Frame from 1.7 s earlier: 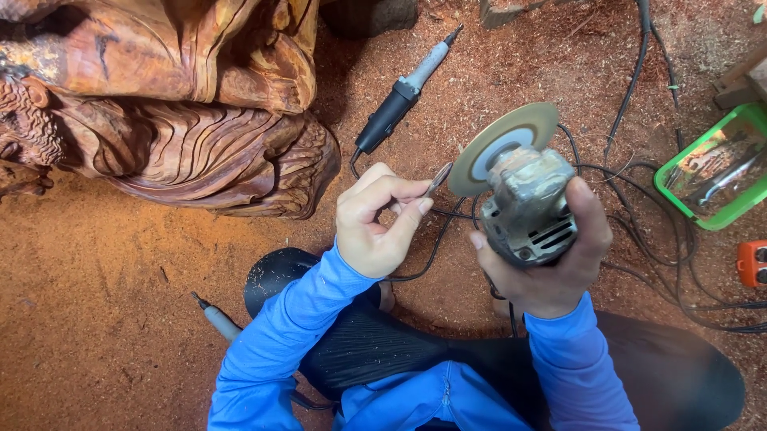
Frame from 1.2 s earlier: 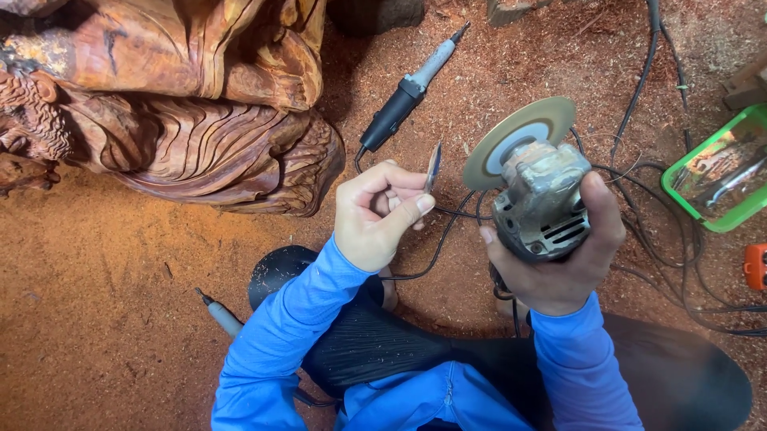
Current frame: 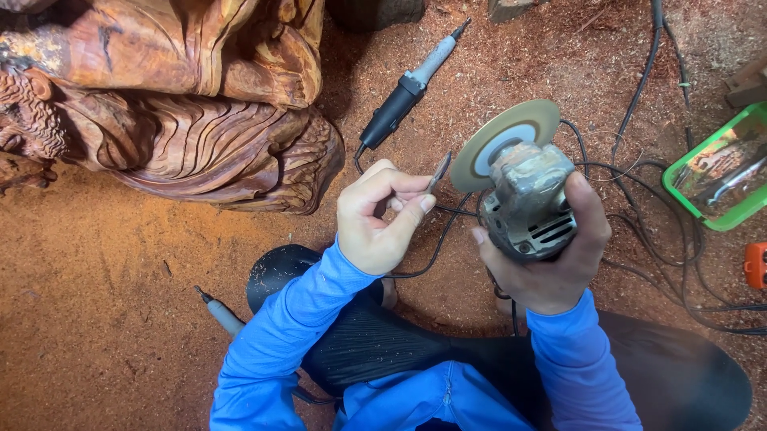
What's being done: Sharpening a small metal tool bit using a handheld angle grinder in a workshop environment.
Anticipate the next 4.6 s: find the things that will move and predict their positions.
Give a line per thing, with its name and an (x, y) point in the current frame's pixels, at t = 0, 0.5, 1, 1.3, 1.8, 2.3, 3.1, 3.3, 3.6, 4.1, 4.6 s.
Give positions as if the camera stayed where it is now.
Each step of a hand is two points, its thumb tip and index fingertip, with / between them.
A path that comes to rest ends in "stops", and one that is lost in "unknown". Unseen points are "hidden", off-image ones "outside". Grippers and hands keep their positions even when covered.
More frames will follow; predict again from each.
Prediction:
angle grinder with gold disc: (527, 189) (529, 189) (621, 179) (591, 180) (565, 183) (592, 185) (515, 185) (508, 186) (516, 181) (524, 183) (516, 188)
small pointed metal bit: (439, 172) (443, 177) (416, 160) (416, 159) (420, 166) (412, 156) (432, 164) (432, 168) (435, 170) (435, 171) (434, 185)
left hand: (430, 196)/(429, 186) (434, 196)/(434, 186) (421, 193)/(421, 176) (420, 192)/(416, 177) (423, 192)/(416, 180) (422, 191)/(411, 172) (434, 197)/(424, 184) (435, 197)/(426, 184) (434, 197)/(426, 188) (434, 198)/(424, 189) (435, 203)/(428, 196)
right hand: (479, 227)/(576, 187) (485, 225)/(587, 179) (553, 203)/(712, 157) (533, 207)/(670, 157) (515, 211)/(634, 165) (531, 213)/(668, 164) (474, 220)/(560, 179) (470, 218)/(551, 176) (475, 221)/(559, 173) (482, 222)/(574, 176) (475, 226)/(564, 181)

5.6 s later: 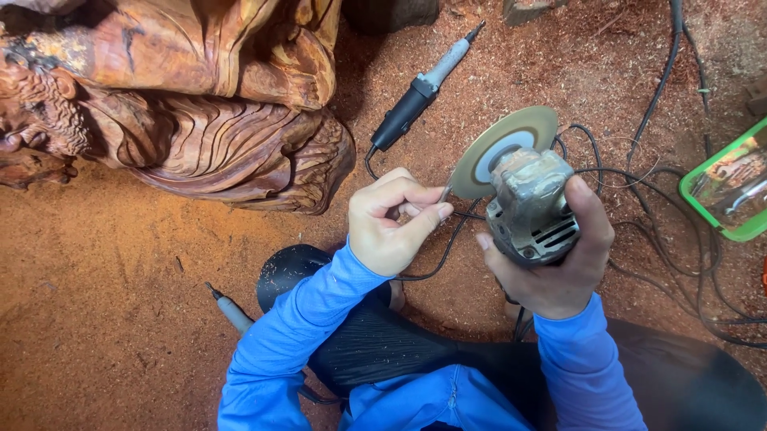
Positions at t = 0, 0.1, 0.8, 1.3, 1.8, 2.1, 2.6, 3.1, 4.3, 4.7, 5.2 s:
angle grinder with gold disc: (530, 195) (533, 195) (543, 191) (550, 191) (537, 193) (533, 194) (534, 195) (529, 192) (539, 191) (533, 197) (534, 195)
right hand: (487, 233)/(579, 189) (488, 233)/(583, 188) (496, 234)/(600, 181) (498, 233)/(605, 185) (493, 233)/(592, 184) (489, 233)/(586, 187) (487, 232)/(583, 188) (485, 230)/(578, 185) (491, 230)/(590, 186) (487, 233)/(581, 188) (488, 231)/(583, 189)

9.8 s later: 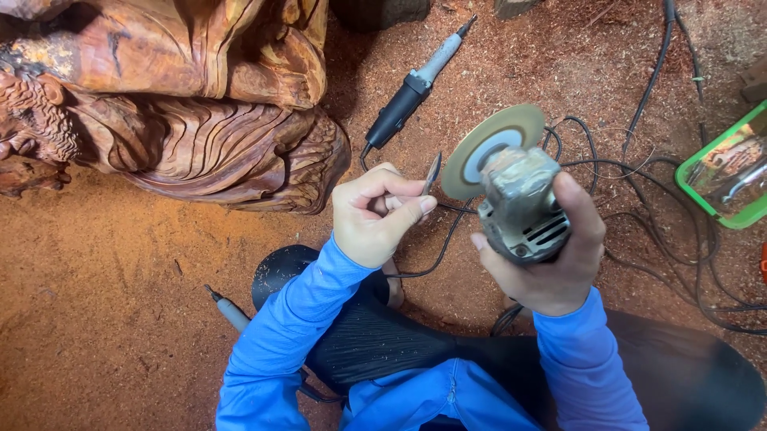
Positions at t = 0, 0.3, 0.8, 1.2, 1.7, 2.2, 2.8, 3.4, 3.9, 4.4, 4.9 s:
angle grinder with gold disc: (519, 194) (528, 189) outside outside outside outside outside outside outside outside outside
small pointed metal bit: (431, 175) (438, 180) (579, 107) (669, 171) hidden hidden hidden hidden hidden hidden hidden
small pointed metal bit: hidden hidden hidden hidden hidden hidden outside (724, 205) (709, 173) (757, 178) (724, 155)
left hand: (430, 200)/(422, 193) (431, 201)/(423, 194) (563, 130)/(548, 133) (650, 186)/(658, 186) (676, 177)/(667, 181) (690, 176)/(678, 179) outside (702, 248)/(696, 220) (693, 212)/(674, 190) (744, 219)/(729, 195) (692, 185)/(692, 168)
right hand: (480, 232)/(568, 184) (487, 227)/(586, 174) outside outside outside outside outside outside outside outside outside

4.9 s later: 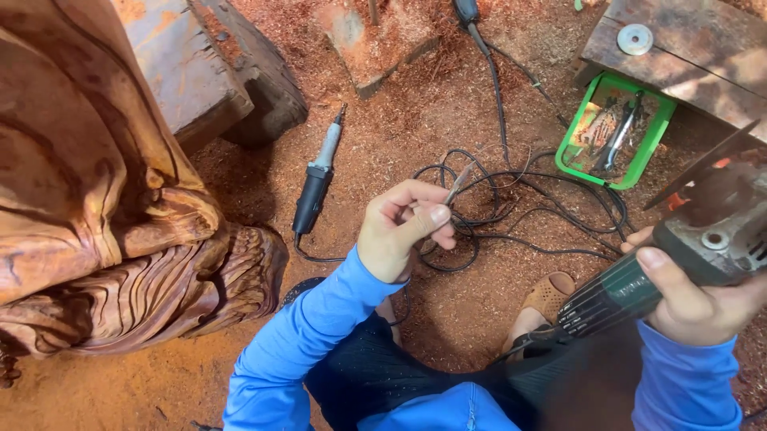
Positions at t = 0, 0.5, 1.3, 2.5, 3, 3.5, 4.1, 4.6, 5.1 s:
angle grinder with gold disc: (689, 245) (607, 212) (546, 218) (553, 220) (580, 211) (554, 219) (580, 206) (735, 248) (750, 243)
small pointed metal bit: (457, 186) (442, 184) (467, 204) (466, 208) (464, 207) (462, 204) (467, 208) (534, 155) hidden
left hand: (446, 215)/(445, 201) (448, 218)/(440, 204) (468, 226)/(460, 217) (466, 227)/(458, 223) (463, 228)/(453, 221) (464, 227)/(448, 222) (460, 223)/(450, 219) (524, 170)/(531, 169) (633, 186)/(620, 193)
right hand: (646, 248)/(683, 222) (554, 239)/(673, 195) (505, 256)/(593, 213) (508, 257)/(601, 213) (527, 243)/(631, 194) (513, 256)/(603, 214) (535, 244)/(642, 182) (751, 258)/(736, 225) (764, 255)/(763, 224)

